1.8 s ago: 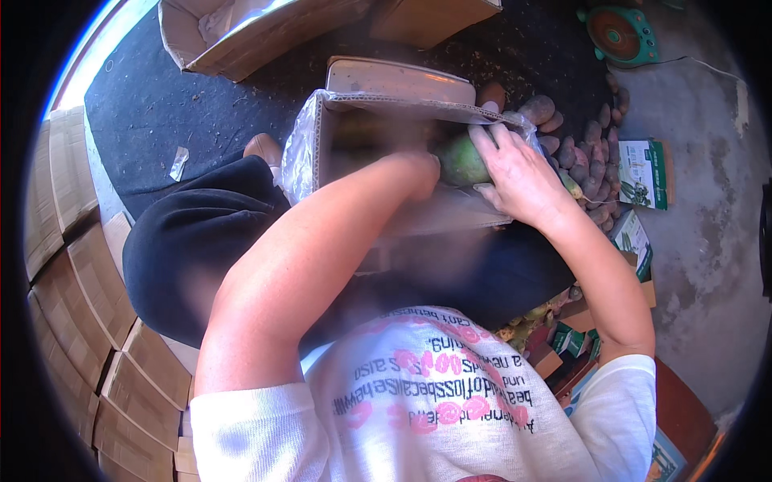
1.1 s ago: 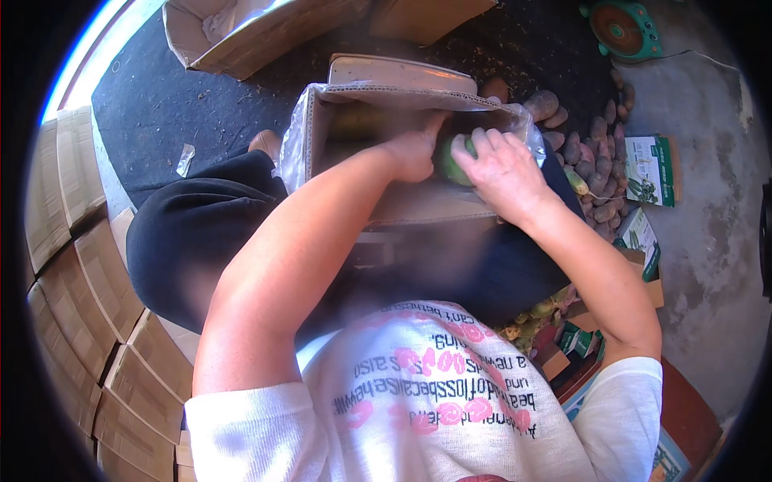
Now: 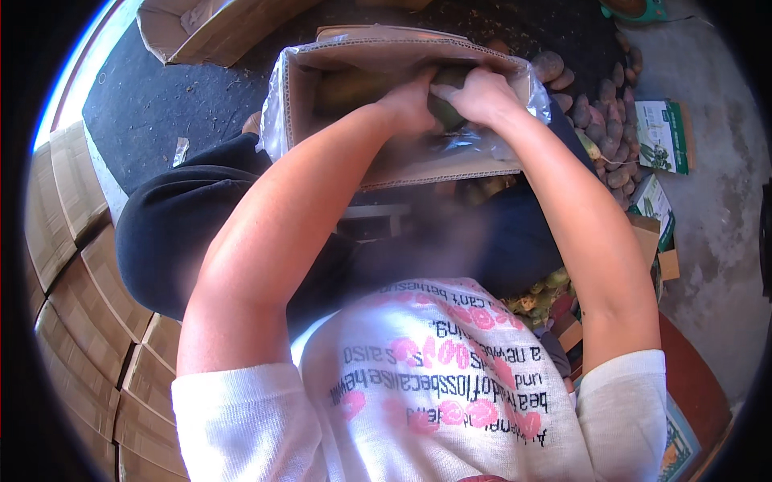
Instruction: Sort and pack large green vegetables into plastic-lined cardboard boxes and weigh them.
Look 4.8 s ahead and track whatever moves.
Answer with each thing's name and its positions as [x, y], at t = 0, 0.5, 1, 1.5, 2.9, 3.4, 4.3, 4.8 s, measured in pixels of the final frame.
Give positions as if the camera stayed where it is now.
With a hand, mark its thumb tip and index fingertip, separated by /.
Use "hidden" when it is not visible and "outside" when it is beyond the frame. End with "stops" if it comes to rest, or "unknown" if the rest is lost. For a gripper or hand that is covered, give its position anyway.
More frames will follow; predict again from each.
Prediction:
short green radish: [448, 101] [456, 98] [455, 88] [455, 78] [447, 93] stops
open cardboard box: [404, 111] [426, 130] [428, 121] [433, 102] [424, 110] [409, 106] stops
clear plastic liner bag: [440, 145] [498, 142] [489, 135] [499, 130] [510, 143] [501, 141] [410, 132] [446, 140]
left hand: [443, 124]/[434, 66] [468, 106]/[435, 83] [450, 80]/[419, 62] [464, 105]/[427, 59] [457, 94]/[417, 78] [445, 124]/[421, 97] [279, 80]/[284, 86] [422, 41]/[446, 34]
right hand: [434, 92]/[471, 99] [539, 96]/[557, 90] [526, 101]/[532, 94] [521, 96]/[524, 98] [526, 105]/[531, 104] [577, 113]/[561, 91] [512, 105]/[536, 110] [549, 124]/[529, 96]

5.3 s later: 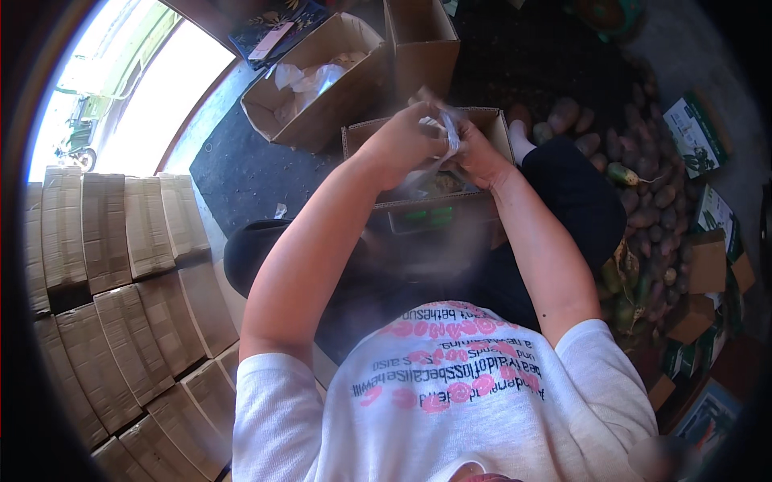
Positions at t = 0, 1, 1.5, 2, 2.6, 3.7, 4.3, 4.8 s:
open cardboard box: [425, 159] [425, 159] [425, 159] [425, 159] [425, 159] [421, 155] [163, 231] [219, 339]
clear plastic liner bag: [437, 151] [427, 155] [429, 159] [425, 160] [442, 158] [418, 166] [177, 187] [234, 341]
left hand: [454, 143]/[446, 119] [370, 137]/[372, 134] [392, 145]/[387, 133] [420, 138]/[427, 137] [400, 159]/[395, 153] [359, 168]/[338, 168] [152, 241]/[154, 247] [207, 357]/[203, 359]
right hand: [427, 146]/[418, 115] [503, 129]/[494, 131] [480, 145]/[481, 127] [436, 153]/[434, 142] [472, 151]/[472, 145] [499, 155]/[519, 145] [225, 86]/[248, 68] [252, 317]/[251, 305]

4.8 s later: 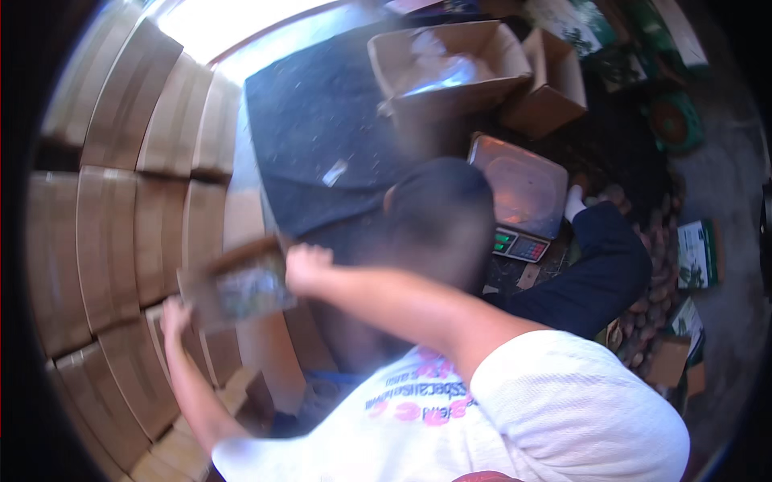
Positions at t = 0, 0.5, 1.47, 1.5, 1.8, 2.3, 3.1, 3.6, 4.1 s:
open cardboard box: [239, 287] [251, 324] [245, 234] stops
clear plastic liner bag: [247, 292] [243, 335] hidden hidden hidden hidden hidden hidden hidden
open cardboard box: [545, 82] [557, 78] [555, 158] [550, 164] [540, 199] [539, 188] stops
clear plastic liner bag: [440, 72] [440, 72] [452, 71] [451, 70] [442, 72] [463, 42] [559, 51] [469, 71] [354, 88]
left hand: [197, 297]/[189, 296] [203, 352]/[196, 349] [411, 76]/[409, 77] [414, 73]/[411, 75] [415, 50]/[411, 54] outside/[477, 4] [454, 67]/[448, 61] [457, 8]/[459, 11] [348, 60]/[328, 53]
right hand: [301, 275]/[300, 261] [530, 45]/[539, 43] [614, 198]/[613, 187] [606, 203]/[604, 193] [589, 225]/[580, 211] [503, 15]/[512, 4] [620, 30]/[618, 27] [522, 151]/[495, 118] [426, 45]/[418, 22]

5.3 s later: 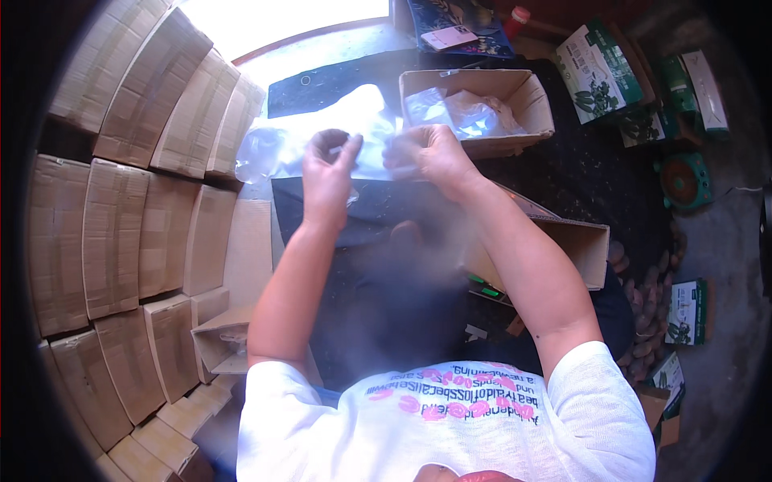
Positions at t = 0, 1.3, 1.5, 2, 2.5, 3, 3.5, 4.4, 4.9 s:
clear plastic liner bag: [326, 142] [355, 134] [362, 132] [508, 188] [550, 276] [520, 264] [568, 254] [579, 252] [562, 259]
left hand: [355, 136]/[342, 131] [323, 107]/[302, 101] [297, 135]/[278, 93] [382, 145]/[408, 108] [532, 265]/[535, 256] [516, 259]/[510, 256] [523, 236]/[520, 233] [541, 245]/[551, 224] [514, 312]/[523, 308]
right hand: [388, 141]/[387, 146] [403, 108]/[407, 70] [443, 99]/[441, 82] [621, 228]/[609, 192] [580, 265]/[569, 258] [549, 252]/[545, 253] [624, 248]/[625, 241] [635, 256]/[632, 243] [606, 295]/[607, 291]

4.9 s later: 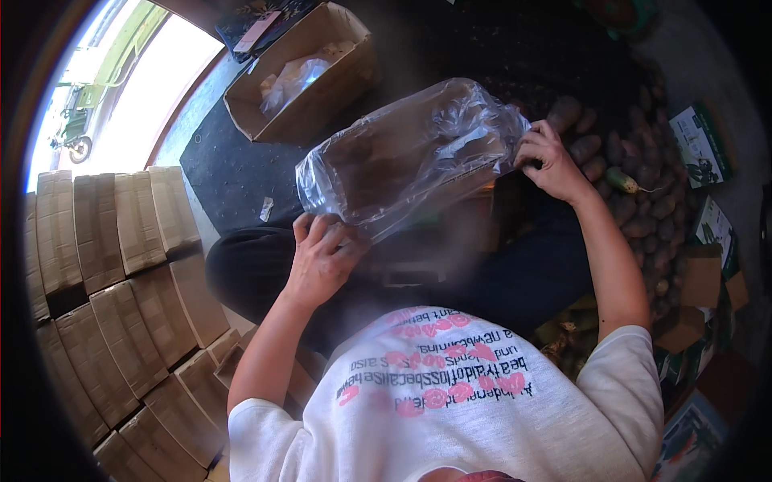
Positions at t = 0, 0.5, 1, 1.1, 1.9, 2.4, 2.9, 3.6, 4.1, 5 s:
open cardboard box: [408, 163] [408, 163] [408, 157] [412, 154] [409, 146] stops
clear plastic liner bag: [413, 157] [403, 152] [424, 151] [428, 146] [425, 131] stops
plump green radish: hidden hidden hidden hidden [588, 317] [588, 317] [588, 317] [588, 317] [588, 315] [586, 343]
left hand: [358, 249]/[364, 240] [315, 210]/[309, 193] [333, 157]/[333, 141] [331, 149]/[335, 135] [329, 120]/[340, 120] [342, 110]/[316, 84] [321, 113]/[309, 86] [305, 119]/[292, 82] [297, 117]/[278, 85] [601, 241]/[615, 213]
right hand: [525, 166]/[521, 160] [528, 132]/[513, 118] [416, 179]/[401, 173] [416, 178]/[402, 170] [617, 305]/[621, 298] [566, 294]/[571, 311] [545, 340]/[563, 326] [535, 330]/[558, 316] [586, 316]/[590, 333] [595, 370]/[589, 351]

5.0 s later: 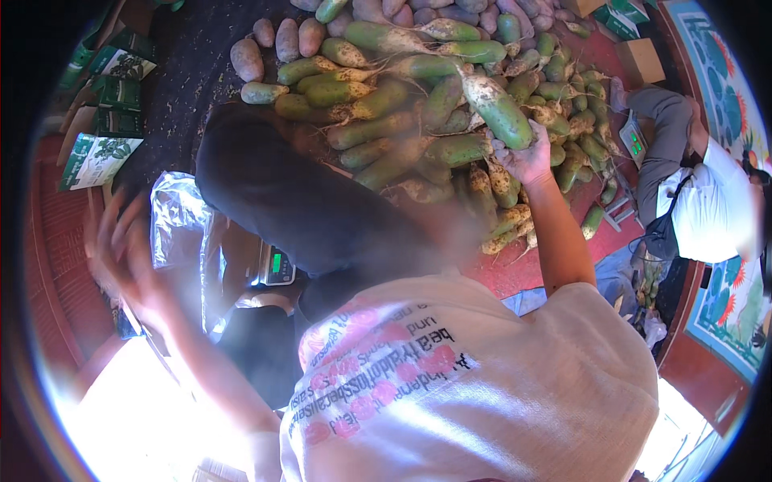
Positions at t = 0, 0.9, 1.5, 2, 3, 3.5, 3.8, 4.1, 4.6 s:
clear plastic liner bag: [189, 239] [189, 239] [189, 239] [208, 282] [181, 230] stops
plump green radish: [498, 111] [407, 80] outside [184, 264] hidden hidden hidden hidden hidden
tapered green radish: [427, 66] [427, 66] [427, 66] [427, 66] [427, 66] [427, 66] [412, 65] [387, 70] [339, 41]
left hand: [146, 226]/[130, 202] [350, 45]/[365, 51] [137, 71]/[147, 53] [139, 290]/[138, 281] [162, 298]/[162, 288] [149, 290]/[141, 273] [147, 311]/[133, 296] [149, 318]/[132, 302] [102, 297]/[91, 287]
right hand: [532, 118]/[499, 116] [407, 124]/[409, 67] [375, 30]/outside [173, 271]/[160, 253] [145, 299]/[145, 292] [469, 44]/[471, 38] [401, 72]/[387, 51] [363, 64]/[366, 52] [356, 22]/[361, 20]

